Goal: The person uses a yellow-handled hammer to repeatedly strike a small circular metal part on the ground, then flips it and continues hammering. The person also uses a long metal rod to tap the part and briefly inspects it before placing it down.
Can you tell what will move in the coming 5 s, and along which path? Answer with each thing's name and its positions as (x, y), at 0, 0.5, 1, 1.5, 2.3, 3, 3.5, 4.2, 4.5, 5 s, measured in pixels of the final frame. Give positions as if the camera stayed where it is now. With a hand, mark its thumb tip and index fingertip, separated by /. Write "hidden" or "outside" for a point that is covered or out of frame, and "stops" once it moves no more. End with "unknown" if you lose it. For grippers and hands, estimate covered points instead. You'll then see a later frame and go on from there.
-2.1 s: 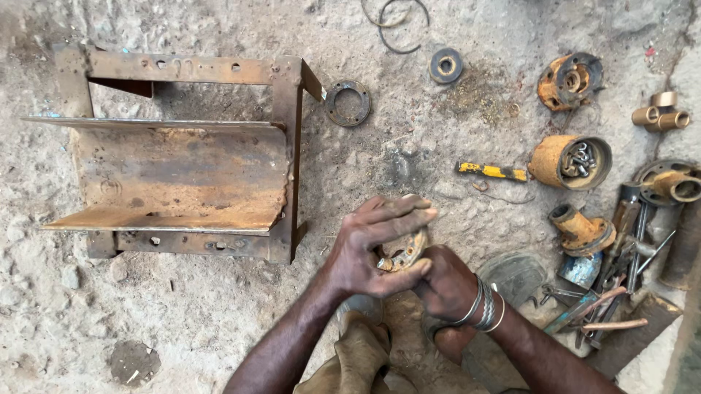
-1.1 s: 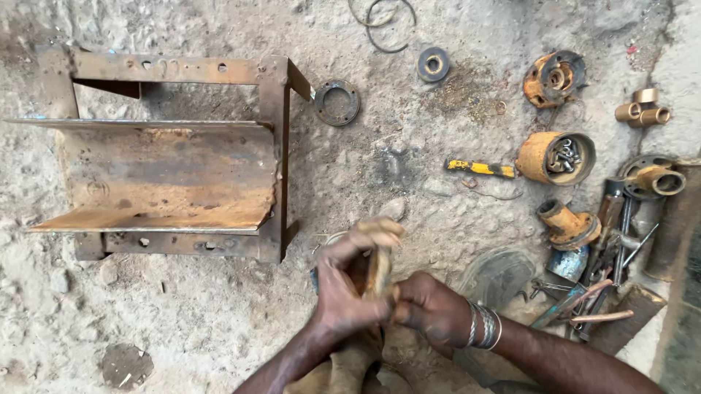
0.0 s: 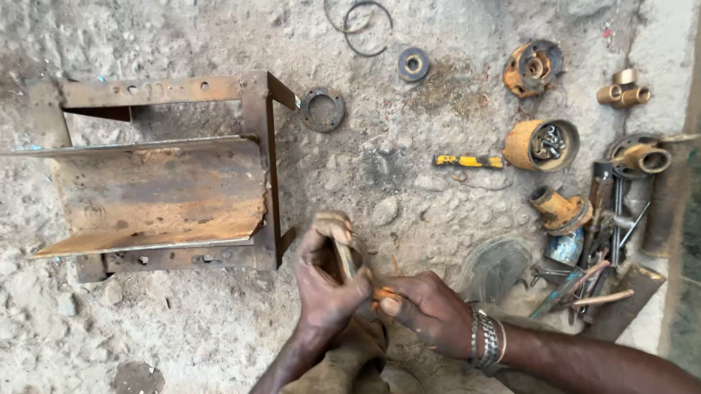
rusty metal flange ring: (346, 260) (348, 275) (359, 238) (363, 206) (375, 178) stops
yellow metal chisel: (469, 161) (469, 161) (469, 161) (469, 161) (439, 163) (411, 168) (416, 173) (428, 171) (414, 173) (408, 165)
curved orange gasket strip: (386, 293) (480, 245) (505, 194) (570, 49) stops
left hand: (359, 268)/(346, 249) (362, 284)/(357, 255) (340, 229)/(343, 215) (344, 207)/(350, 191) (379, 205)/(360, 161) stops
right hand: (381, 291)/(382, 292) (496, 271)/(483, 247) (520, 204)/(515, 198) (509, 157)/(495, 154) (433, 165)/(442, 156) (408, 168)/(416, 160) (412, 174)/(420, 168) (453, 163)/(443, 161) (407, 176)/(414, 168) (401, 169)/(406, 159)

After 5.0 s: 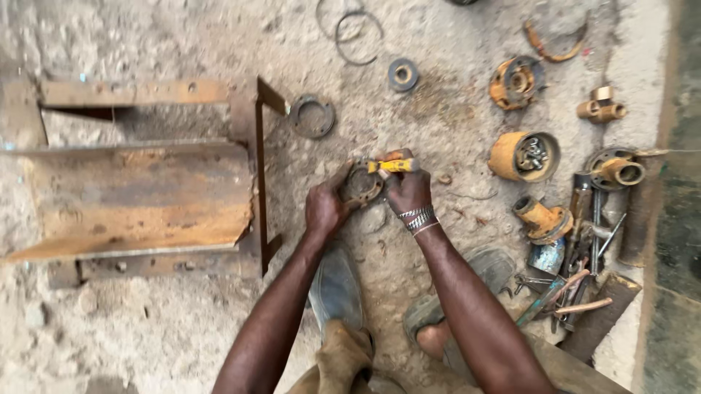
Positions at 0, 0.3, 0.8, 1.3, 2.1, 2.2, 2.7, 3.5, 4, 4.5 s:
yellow metal chisel: (393, 165) (392, 159) (392, 167) (438, 175) (401, 172) (425, 170) (422, 175) (412, 182) (398, 167) (399, 163)
left hand: (365, 205)/(348, 162) (363, 202)/(348, 158) (363, 206)/(345, 163) (347, 178)/(334, 154) (346, 179)/(339, 155) (344, 187)/(336, 164) (344, 181)/(337, 172) (342, 183)/(332, 157) (345, 182)/(339, 153) (351, 186)/(345, 159)
right hand: (387, 170)/(391, 160) (381, 164)/(384, 158) (379, 169)/(382, 161) (438, 177)/(436, 169) (396, 170)/(399, 169) (421, 173)/(421, 169) (412, 173)/(413, 168) (404, 180)/(404, 177) (381, 168)/(388, 163) (393, 164)/(394, 157)

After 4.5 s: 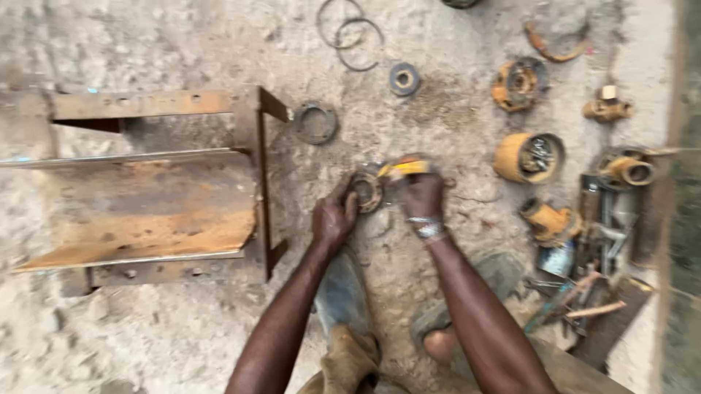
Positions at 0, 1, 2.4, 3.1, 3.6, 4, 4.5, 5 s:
yellow metal chisel: (403, 169) (386, 181) (413, 173) (380, 183) (381, 182) (393, 172) (406, 182) (433, 175)
left hand: (355, 191)/(350, 165) (350, 195)/(353, 169) (348, 193)/(333, 172) (348, 192)/(347, 167) (363, 200)/(338, 171) (365, 198)/(347, 161) (355, 206)/(362, 166) (363, 207)/(361, 186)
right hand: (397, 169)/(399, 162) (378, 181)/(382, 179) (422, 186)/(425, 171) (386, 185)/(390, 178) (376, 189)/(382, 182) (385, 176)/(392, 170) (406, 177)/(414, 171) (427, 176)/(435, 171)

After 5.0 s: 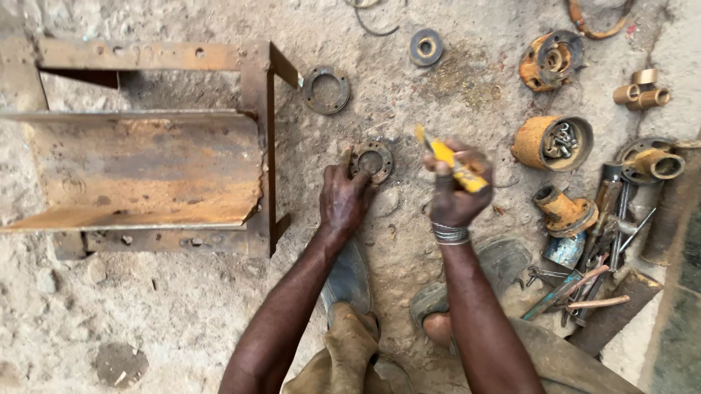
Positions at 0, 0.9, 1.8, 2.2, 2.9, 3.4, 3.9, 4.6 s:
yellow metal chisel: (450, 160) (435, 158) (413, 158) (418, 162) (416, 154) (411, 155) (431, 150) (421, 149)
left hand: (370, 188)/(371, 167) (376, 199)/(366, 181) (371, 185)/(366, 179) (367, 187)/(344, 162) (358, 179)/(348, 160) (357, 178)/(348, 159) (345, 180)/(345, 159) (351, 178)/(358, 155)
right hand: (444, 160)/(452, 155) (426, 156)/(437, 156) (408, 154)/(415, 147) (407, 157)/(416, 159) (408, 151)/(412, 148) (407, 152)/(412, 149) (419, 146)/(425, 144) (403, 146)/(410, 142)

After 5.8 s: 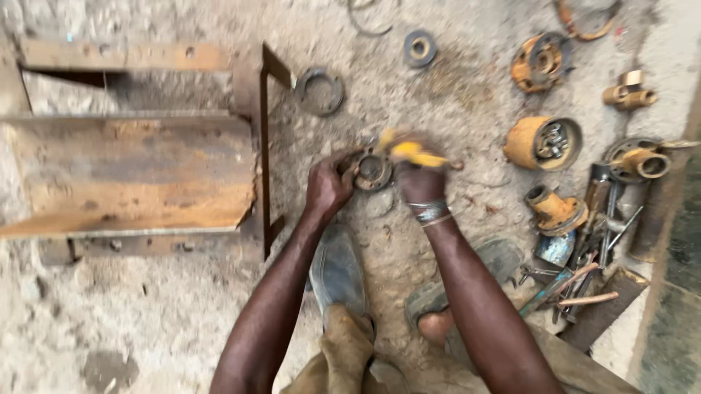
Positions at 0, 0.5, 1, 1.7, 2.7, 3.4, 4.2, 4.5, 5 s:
rusty metal flange ring: (371, 169) (372, 167) (373, 168) (367, 171) (424, 244) (351, 163) (379, 141) (378, 147) (393, 150)
yellow metal chisel: (413, 152) (432, 146) (438, 145) (401, 158) (606, 177) (463, 167) (445, 144) (416, 137) (421, 143)
left hand: (348, 177)/(354, 154) (350, 174)/(356, 151) (354, 173)/(359, 151) (349, 173)/(352, 152) (405, 218)/(414, 206) (340, 176)/(353, 136) (403, 169)/(361, 115) (398, 161)/(354, 119) (410, 175)/(370, 132)
right hand: (406, 149)/(403, 144) (410, 144)/(417, 137) (409, 146)/(417, 138) (390, 163)/(397, 159) (583, 193)/(590, 180) (456, 174)/(454, 168) (445, 154)/(458, 140) (414, 141)/(418, 131) (418, 153)/(443, 136)

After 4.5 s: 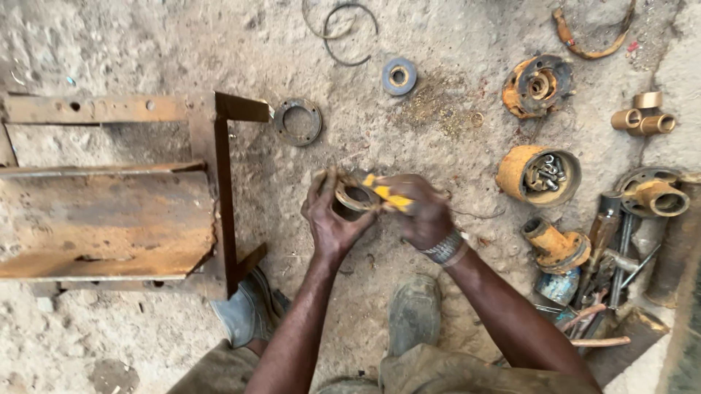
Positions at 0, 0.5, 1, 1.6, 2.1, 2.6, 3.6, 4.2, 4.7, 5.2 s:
rusty metal flange ring: (356, 196) (375, 197) (369, 189) (367, 195) (370, 195) (367, 196) (366, 194) (361, 195) (359, 193) (360, 185)
yellow metal chisel: (387, 193) (396, 196) (389, 193) (393, 197) (393, 195) (417, 200) (393, 197) (393, 192) stops
left hand: (380, 207)/(336, 165) (395, 219)/(353, 177) (389, 210)/(351, 172) (390, 206)/(353, 176) (388, 213)/(352, 178) (386, 210)/(355, 178) (388, 216)/(349, 178) (382, 212)/(347, 174) (381, 217)/(337, 166) (380, 213)/(333, 172)
right hand: (385, 196)/(389, 187) (395, 204)/(416, 192) (410, 196)/(411, 194) (408, 198)/(408, 195) (410, 197)/(405, 194) (422, 205)/(437, 197) (409, 205)/(405, 205) (405, 200)/(406, 200) (403, 205)/(399, 209) (403, 198)/(401, 189)

